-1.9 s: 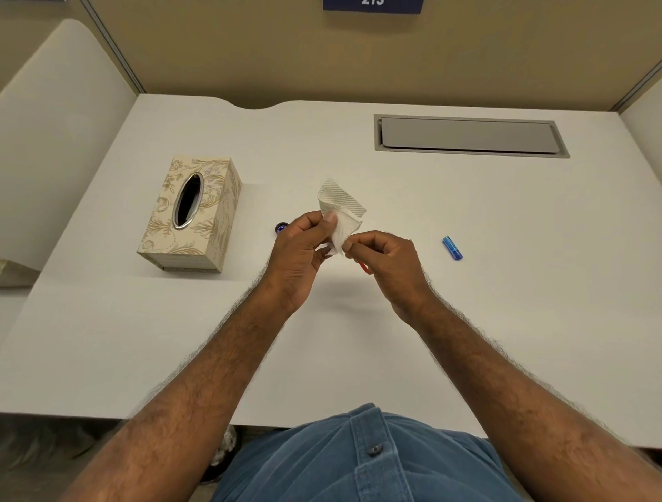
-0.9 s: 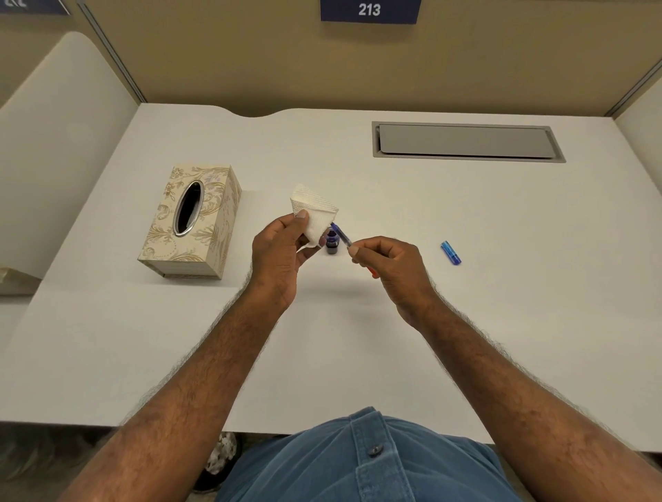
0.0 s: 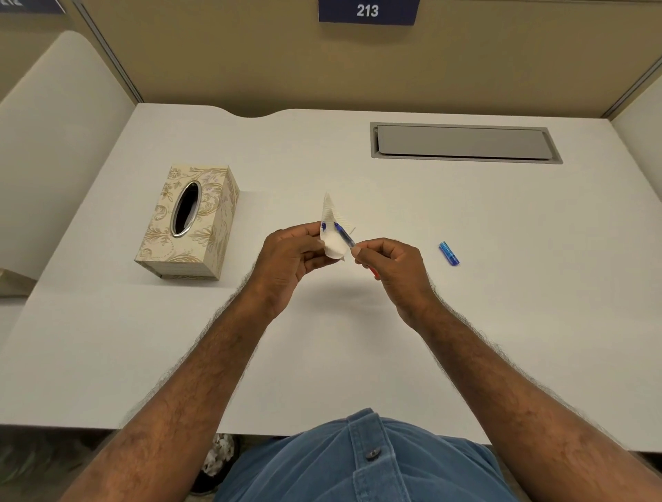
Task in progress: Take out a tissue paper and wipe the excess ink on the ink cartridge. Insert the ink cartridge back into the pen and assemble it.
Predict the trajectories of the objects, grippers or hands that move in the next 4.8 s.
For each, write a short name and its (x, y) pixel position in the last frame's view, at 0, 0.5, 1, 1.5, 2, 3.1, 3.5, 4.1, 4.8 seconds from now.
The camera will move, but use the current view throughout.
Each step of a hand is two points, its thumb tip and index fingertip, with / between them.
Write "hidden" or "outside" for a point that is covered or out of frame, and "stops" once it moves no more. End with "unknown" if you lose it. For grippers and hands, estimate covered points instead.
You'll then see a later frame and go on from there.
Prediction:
white tissue paper: (333, 233) (342, 230) (341, 225) (338, 226) (335, 227) (328, 231) (326, 256) (353, 269) (360, 256)
blue pen nib section with ink cartridge: (351, 243) (356, 258) (348, 256) (345, 252) (341, 252) (349, 242) (358, 240) (364, 240) (371, 245)
left hand: (316, 249)/(337, 231) (332, 239)/(335, 223) (332, 230)/(338, 234) (331, 230)/(334, 237) (328, 232)/(332, 237) (322, 236)/(327, 225) (316, 251)/(326, 251) (349, 248)/(359, 253) (367, 233)/(368, 241)
right hand: (359, 252)/(356, 254) (353, 250)/(354, 259) (351, 255)/(349, 260) (350, 255)/(347, 260) (345, 256)/(345, 260) (355, 251)/(354, 255) (362, 246)/(360, 250) (368, 245)/(365, 248) (376, 247)/(375, 250)

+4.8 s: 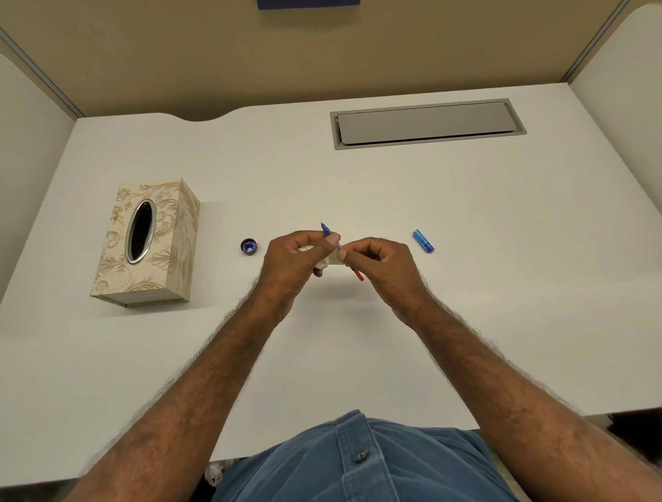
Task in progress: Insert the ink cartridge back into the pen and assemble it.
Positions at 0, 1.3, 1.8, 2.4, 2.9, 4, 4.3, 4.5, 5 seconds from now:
white tissue paper: (329, 260) (321, 250) (315, 249) (322, 258) stops
blue pen nib section with ink cartridge: (338, 247) (330, 239) (322, 239) (329, 245) (325, 239) stops
translucent pen barrel: hidden (372, 262) (358, 273) (353, 269) (347, 262) (345, 256) (344, 256) (346, 259) (347, 262)
left hand: (333, 236)/(336, 244) (322, 229)/(325, 235) (313, 230)/(316, 235) (322, 237)/(326, 242) stops
right hand: (344, 249)/(342, 253) (378, 273)/(383, 275) (368, 286)/(373, 288) (362, 279)/(367, 281) (357, 270)/(362, 271) (356, 263)/(355, 261) (356, 262)/(355, 264) (356, 264)/(359, 260) (357, 267)/(356, 270)

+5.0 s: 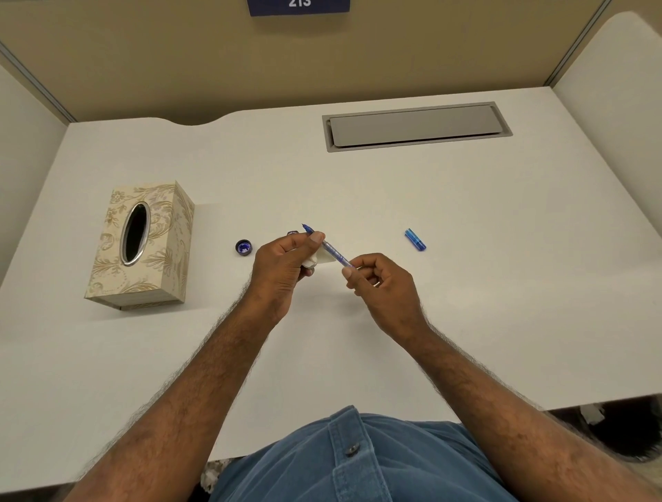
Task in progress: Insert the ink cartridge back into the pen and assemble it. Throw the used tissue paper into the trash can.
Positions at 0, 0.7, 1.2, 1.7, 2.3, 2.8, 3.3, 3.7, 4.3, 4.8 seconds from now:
white tissue paper: (319, 257) (319, 259) (318, 257) (318, 257) (319, 260) (319, 260) (320, 261) (325, 264) (326, 262) (330, 279)
blue pen nib section with ink cartridge: (317, 237) (316, 238) (315, 236) (315, 236) (318, 239) (319, 239) (319, 240) (325, 243) (345, 236) (365, 236)
translucent pen barrel: (341, 259) (342, 262) (338, 258) (336, 256) (336, 261) (335, 262) (336, 264) (338, 264) (355, 256) (373, 253)
left hand: (319, 237)/(322, 241) (320, 238)/(321, 240) (318, 236)/(320, 240) (318, 236)/(319, 241) (321, 239)/(324, 243) (321, 240)/(326, 243) (324, 238)/(327, 243) (328, 242)/(330, 249) (321, 241)/(328, 248) (326, 264)/(333, 267)
right hand: (352, 264)/(350, 267) (347, 269)/(352, 266) (349, 261)/(348, 267) (345, 262)/(346, 265) (343, 268)/(343, 272) (348, 266)/(339, 281) (347, 266)/(338, 282) (341, 273)/(344, 273) (357, 266)/(361, 268) (373, 259)/(376, 262)

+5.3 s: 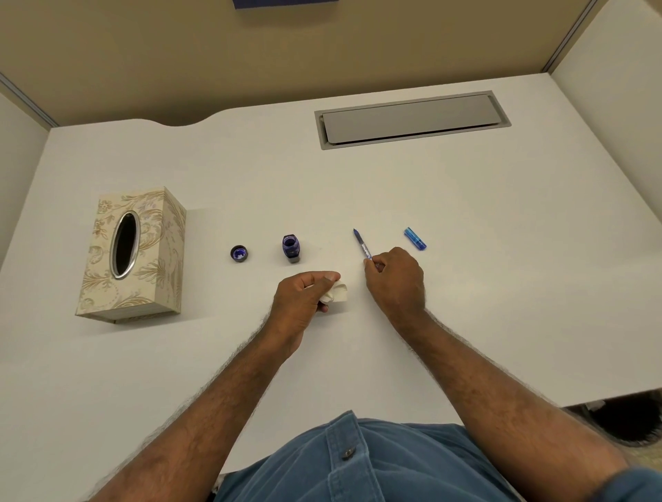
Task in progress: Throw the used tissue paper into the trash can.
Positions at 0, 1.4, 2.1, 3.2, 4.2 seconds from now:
white tissue paper: (335, 293) (329, 290) (326, 304) (133, 484) outside
left hand: (330, 277)/(336, 277) (321, 274)/(329, 273) (324, 310)/(330, 283) (133, 497)/(144, 476) outside
right hand: (373, 258)/(376, 269) (365, 260)/(381, 257) (335, 288)/(332, 288) (147, 474)/(137, 474) outside

